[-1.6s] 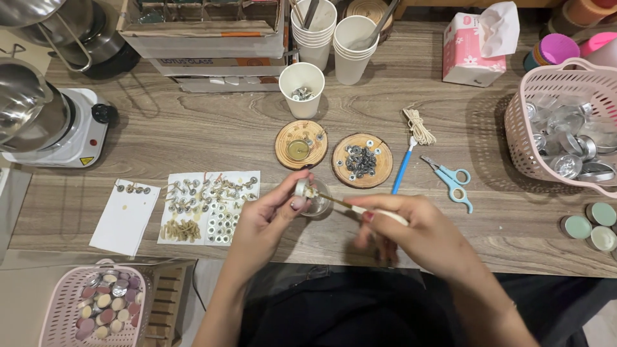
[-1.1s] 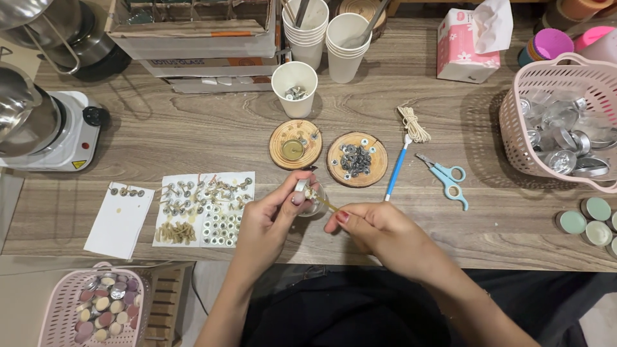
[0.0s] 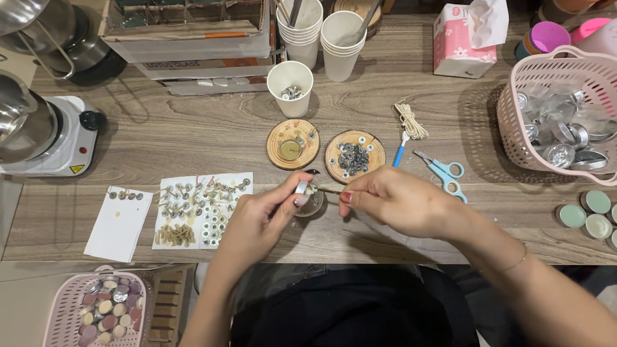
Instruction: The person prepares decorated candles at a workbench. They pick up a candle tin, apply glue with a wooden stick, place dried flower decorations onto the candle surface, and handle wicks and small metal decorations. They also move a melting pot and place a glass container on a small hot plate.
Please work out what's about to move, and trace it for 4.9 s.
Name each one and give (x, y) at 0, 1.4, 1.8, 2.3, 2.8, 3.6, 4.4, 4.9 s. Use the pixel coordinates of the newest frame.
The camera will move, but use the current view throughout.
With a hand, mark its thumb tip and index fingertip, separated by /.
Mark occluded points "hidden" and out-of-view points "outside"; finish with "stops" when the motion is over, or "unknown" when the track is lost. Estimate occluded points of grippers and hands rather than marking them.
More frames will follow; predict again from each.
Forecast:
small metal tealight tin: (304, 189) (300, 184) (296, 178) (294, 180) (293, 178) (303, 189) (298, 188) (287, 180)
left hand: (305, 201)/(309, 174) (299, 195)/(306, 169) (287, 185)/(299, 164) (288, 186)/(298, 164) (288, 184)/(298, 162) (300, 197)/(305, 172) (303, 202)/(305, 170) (293, 196)/(297, 169)
right hand: (344, 200)/(347, 220) (346, 196)/(347, 219) (340, 196)/(342, 203) (336, 197)/(334, 204) (335, 200)/(336, 209) (342, 213)/(336, 213) stops

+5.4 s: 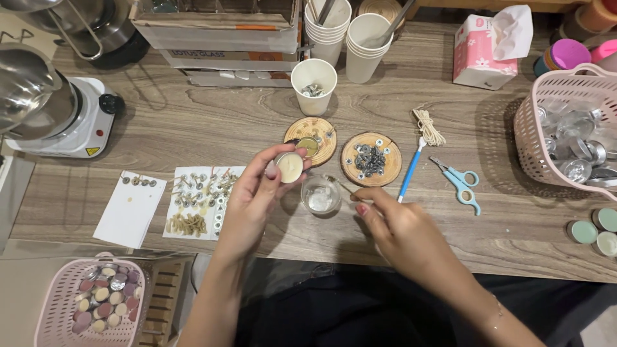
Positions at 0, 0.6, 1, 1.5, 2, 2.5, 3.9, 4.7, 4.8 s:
small metal tealight tin: (288, 167) (299, 171) (300, 170) (300, 170) (302, 173) (305, 173) (317, 185) (304, 182) (303, 182)
thin stick tool: (352, 193) (331, 193) (331, 194) (327, 194) (325, 194) (326, 193) (345, 192) (351, 185) (349, 188)
left hand: (276, 167)/(293, 147) (293, 177)/(304, 151) (294, 175)/(303, 150) (294, 174)/(304, 151) (298, 177)/(308, 154) (301, 177)/(310, 154) (316, 199)/(318, 165) (307, 195)/(308, 161) (304, 192)/(307, 160)
right hand: (358, 210)/(352, 202) (341, 209)/(336, 209) (341, 211)/(338, 212) (335, 211)/(332, 210) (334, 209)/(331, 206) (334, 207)/(332, 210) (356, 199)/(344, 205) (362, 197)/(356, 187) (360, 202)/(352, 188)

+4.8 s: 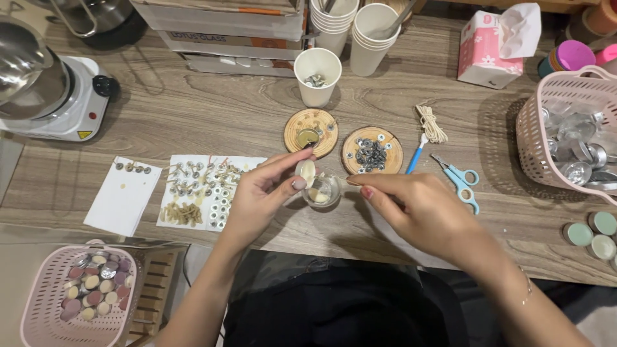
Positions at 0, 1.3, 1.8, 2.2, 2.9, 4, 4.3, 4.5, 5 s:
small metal tealight tin: (306, 173) (312, 180) (314, 181) (315, 187) (295, 173) (217, 171) (212, 177) (222, 174) (244, 168)
thin stick tool: (353, 181) (356, 188) (350, 191) (364, 192) (366, 188) (343, 31) (322, 34) (338, 20) outside
left hand: (306, 183)/(310, 151) (312, 189)/(316, 160) (315, 197)/(315, 161) (327, 212)/(313, 142) (299, 187)/(267, 128) (194, 176)/(200, 144) (194, 184)/(197, 157) (203, 177)/(207, 153) (231, 169)/(235, 147)
right hand: (364, 195)/(355, 181) (364, 203)/(363, 188) (357, 206)/(356, 191) (369, 206)/(370, 196) (369, 205)/(371, 189) (358, 32)/(360, 29) (332, 32)/(336, 32) (361, 17)/(361, 16) outside

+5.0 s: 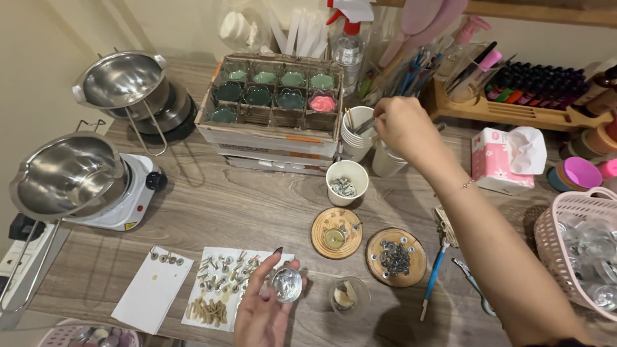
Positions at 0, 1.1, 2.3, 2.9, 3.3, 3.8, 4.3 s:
small metal tealight tin: (285, 284) (602, 272) hidden hidden hidden hidden hidden
thin stick tool: (366, 125) (381, 141) hidden hidden hidden hidden hidden
small glass beaker: (349, 296) (349, 296) (338, 270) (59, 181) (55, 182) (62, 184) (62, 184)
steel melting pot with wire handle: (70, 178) hidden (91, 180) outside outside outside (112, 61)
left hand: (274, 287)/(277, 259) outside/(341, 285) (38, 263)/(36, 277) outside outside outside (37, 94)/(43, 110)
right hand: (380, 117)/(378, 112) (576, 287)/(611, 261) (334, 293)/(329, 236) (62, 201)/(36, 157) (52, 195)/(32, 156) (11, 110)/(18, 63) (157, 197)/(162, 161)

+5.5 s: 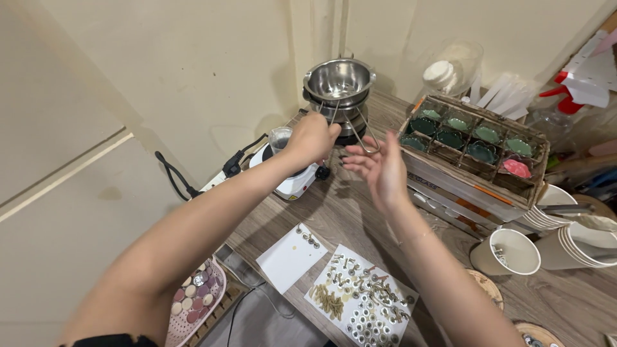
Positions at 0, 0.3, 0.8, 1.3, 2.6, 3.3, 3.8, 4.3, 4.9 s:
steel melting pot with wire handle: (338, 82) (341, 81) (328, 30) (309, 36) (329, 87) (341, 83) stops
steel melting pot with wire handle: (337, 101) (339, 102) (337, 92) (363, 81) (377, 80) stops
white electric hot plate: (287, 175) (287, 175) (287, 175) (287, 175) (287, 175) (287, 175) (287, 175) (286, 164) (304, 172)
left hand: (337, 127)/(326, 145) (338, 126)/(320, 127) (320, 83)/(307, 103) (304, 89)/(297, 107) (351, 128)/(333, 131) (260, 234)/(263, 239) (245, 227)/(252, 218) (253, 237)/(257, 224) (256, 242)/(260, 228)
right hand: (388, 136)/(363, 139) (373, 141)/(360, 140) (366, 137)/(353, 136) (391, 82)/(380, 84) (432, 1)/(422, 17) (348, 224)/(344, 222) (318, 177)/(327, 170) (316, 176)/(326, 171) (335, 187)/(343, 180)

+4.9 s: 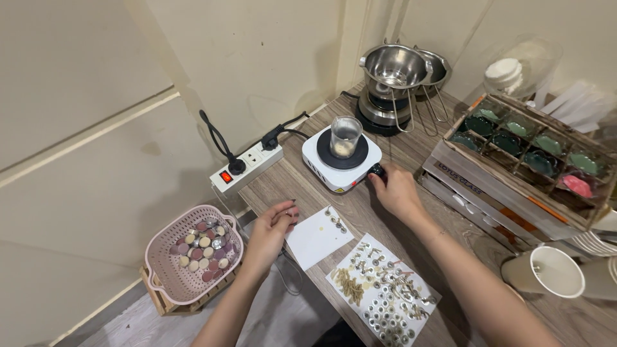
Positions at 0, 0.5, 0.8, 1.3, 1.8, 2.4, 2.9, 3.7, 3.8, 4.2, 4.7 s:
white electric hot plate: (342, 156) (358, 170) (366, 182) (386, 201) stops
left hand: (289, 216)/(293, 204) (290, 217)/(293, 203) (293, 202)/(294, 192) (300, 208)/(303, 196) (302, 211)/(303, 200) (305, 216)/(306, 206) (308, 220)/(310, 208) (304, 227)/(304, 211) (305, 233)/(303, 215) (351, 298)/(334, 259) (425, 332)/(432, 327)
right hand: (372, 176)/(380, 169) (388, 192)/(396, 180) (396, 207)/(405, 196) (419, 228)/(429, 215) (425, 228)/(433, 212) (424, 227)/(435, 212) (424, 226)/(436, 217) (428, 227)/(440, 212) (435, 233)/(450, 220) outside/(524, 344) outside

